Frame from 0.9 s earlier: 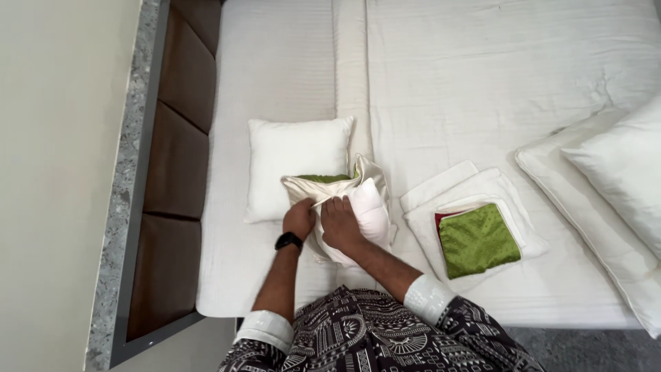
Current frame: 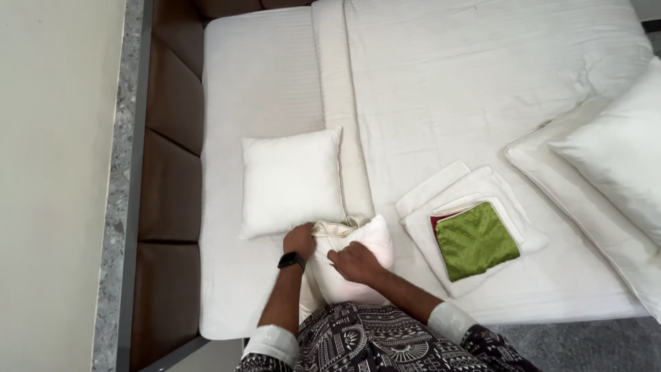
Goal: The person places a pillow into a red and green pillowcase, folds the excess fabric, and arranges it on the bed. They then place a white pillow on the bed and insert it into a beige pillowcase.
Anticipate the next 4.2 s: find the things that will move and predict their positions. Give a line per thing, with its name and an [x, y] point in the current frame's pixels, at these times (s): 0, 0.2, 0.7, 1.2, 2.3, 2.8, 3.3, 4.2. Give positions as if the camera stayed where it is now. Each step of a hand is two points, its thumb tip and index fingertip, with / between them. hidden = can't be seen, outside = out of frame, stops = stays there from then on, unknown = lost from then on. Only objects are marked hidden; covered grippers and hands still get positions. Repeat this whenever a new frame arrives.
right hand: [336, 263]/[336, 256] [331, 250]/[337, 242] [327, 250]/[328, 233] [329, 252]/[327, 248] [323, 252]/[326, 242] [324, 263]/[332, 258] [333, 243]/[343, 239] [329, 225]/[329, 227]

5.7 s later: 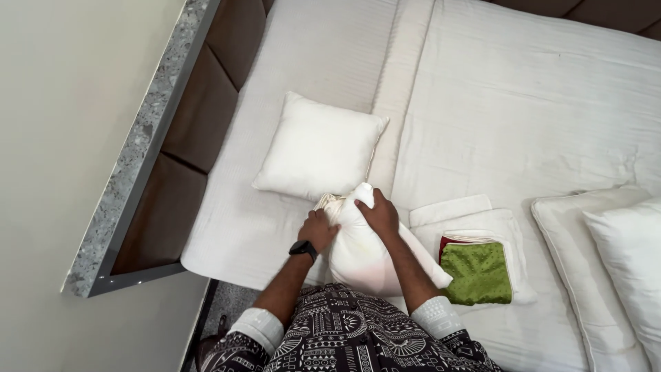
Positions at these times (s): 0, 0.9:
pinkish white pillow: [369, 249] [381, 230]
right hand: [356, 199]/[370, 199] [329, 225]/[336, 213]

